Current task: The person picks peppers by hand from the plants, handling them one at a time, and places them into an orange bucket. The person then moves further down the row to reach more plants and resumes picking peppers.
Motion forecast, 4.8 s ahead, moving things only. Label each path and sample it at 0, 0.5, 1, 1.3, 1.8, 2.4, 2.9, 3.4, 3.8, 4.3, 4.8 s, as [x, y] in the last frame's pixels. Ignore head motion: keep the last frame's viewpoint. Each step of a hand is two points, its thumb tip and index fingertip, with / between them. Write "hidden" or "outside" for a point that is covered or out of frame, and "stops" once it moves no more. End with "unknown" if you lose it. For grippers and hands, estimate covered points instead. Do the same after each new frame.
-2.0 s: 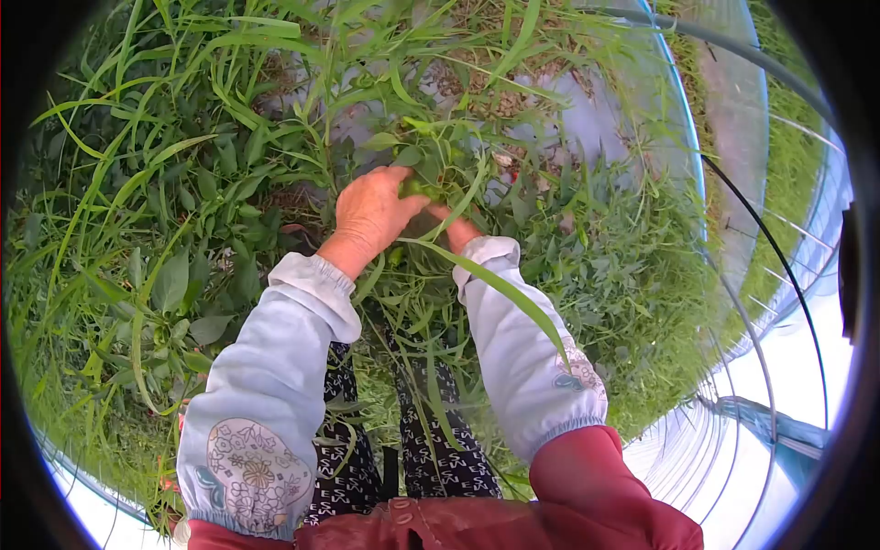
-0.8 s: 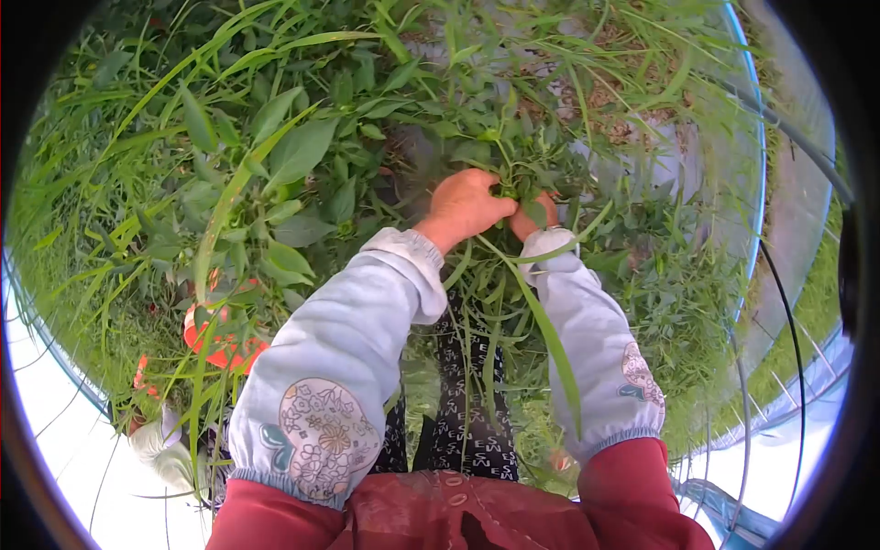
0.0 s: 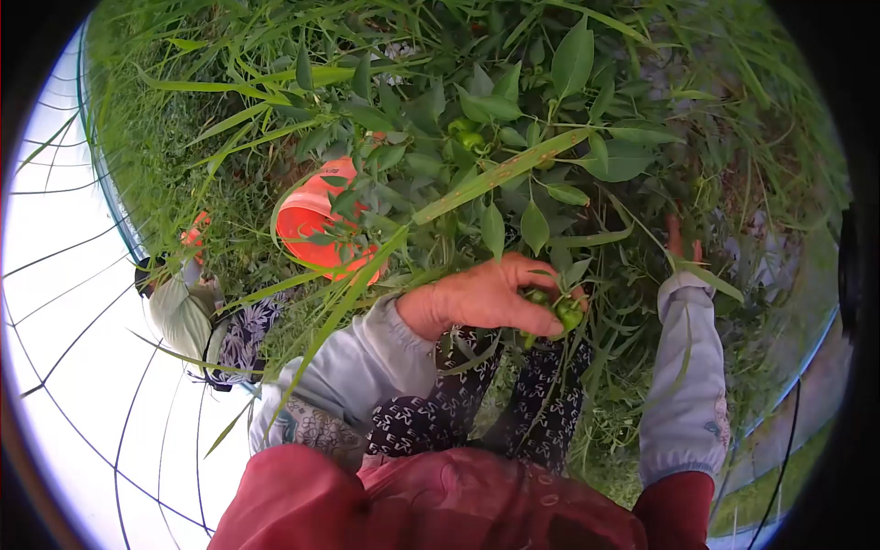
handful of green peppers: hidden hidden hidden hidden hidden hidden [659, 232] [686, 229] hidden hidden hidden
left hand: [552, 332]/[571, 304] [352, 271]/[344, 262] [660, 273]/[660, 281] [624, 266]/[638, 274] [612, 301]/[624, 301] [700, 203]/[698, 201] [655, 248]/[661, 230] [690, 250]/[687, 241] [671, 241]/[682, 233] [644, 257]/[644, 250] [673, 194]/[683, 194]
right hand: [671, 218]/[677, 208] [677, 217]/[679, 213] [695, 238]/[688, 229] [695, 243]/[693, 234] [691, 243]/[690, 231] [652, 251]/[660, 240] [653, 253]/[660, 238] [652, 251]/[654, 240] [672, 268]/[678, 249] [651, 264]/[656, 246] [634, 270]/[644, 253]

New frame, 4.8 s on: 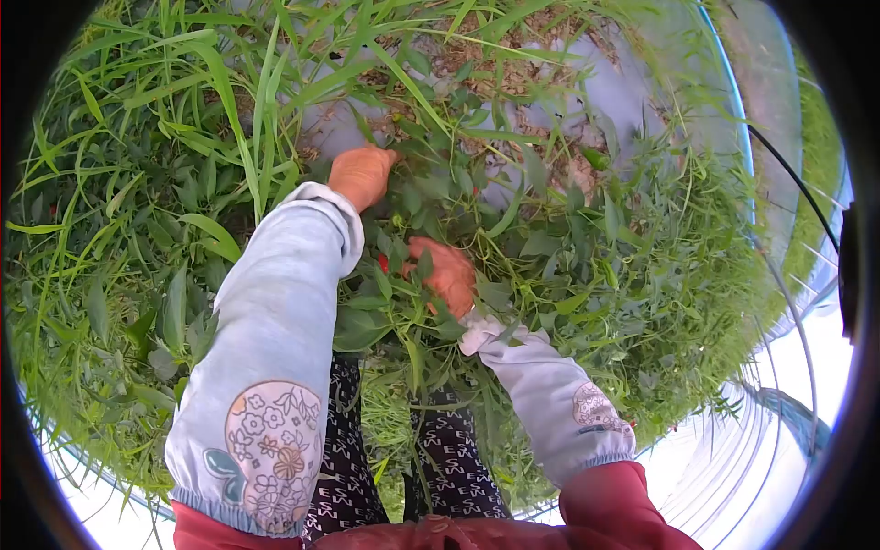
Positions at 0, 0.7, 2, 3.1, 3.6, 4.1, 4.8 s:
left hand: [378, 175]/[394, 157] [373, 202]/[371, 196] [402, 218]/[400, 195] [414, 266]/[423, 243] [414, 264]/[418, 242] [408, 267]/[410, 242] [390, 263]/[391, 237]
right hand: [412, 290]/[401, 267] [415, 292]/[402, 271] [408, 285]/[397, 254] [431, 185]/[430, 180] [418, 184]/[425, 177] [487, 44]/[487, 45] [439, 110]/[448, 108]

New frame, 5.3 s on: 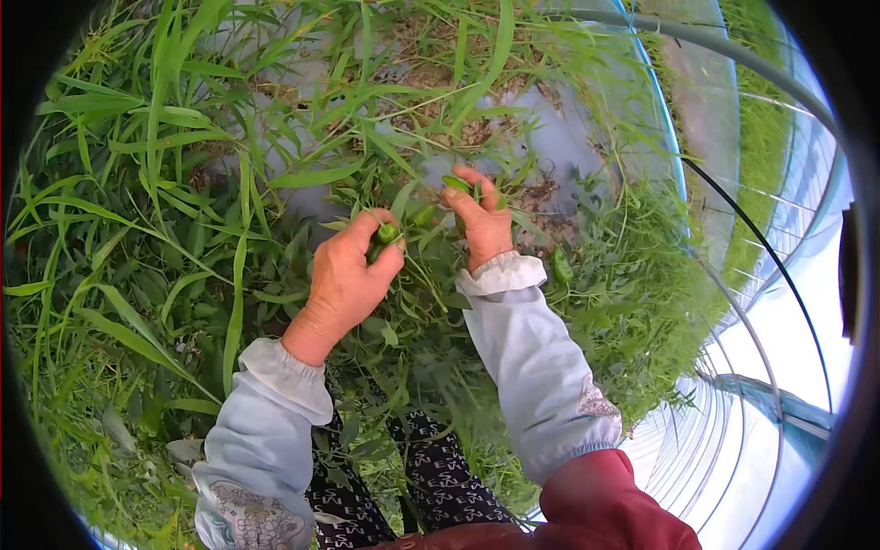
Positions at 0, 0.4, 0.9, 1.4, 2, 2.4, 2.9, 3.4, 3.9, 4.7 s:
handful of green peppers: [386, 234] [411, 251] hidden hidden hidden hidden hidden hidden hidden [330, 467]
handful of green peppers: [463, 187] [507, 224] [486, 317] [455, 375] [437, 271] [428, 220] [420, 174] [427, 230] [362, 309] [427, 392]
left hand: [394, 247]/[390, 226] [413, 261]/[418, 237] [419, 306]/[432, 279] [401, 338]/[434, 313] [406, 341]/[425, 327] [405, 347]/[422, 331] [403, 340]/[422, 323] [408, 354]/[423, 330] [421, 348]/[417, 340] [344, 454]/[334, 442]
right hand: [456, 191]/[461, 170] [491, 235]/[505, 201] [464, 323]/[486, 309] [432, 385]/[446, 363] [444, 185]/[446, 181] [400, 162]/[412, 158] [404, 183]/[418, 171] [401, 247]/[402, 245] [392, 313]/[387, 303] [417, 352]/[372, 346]

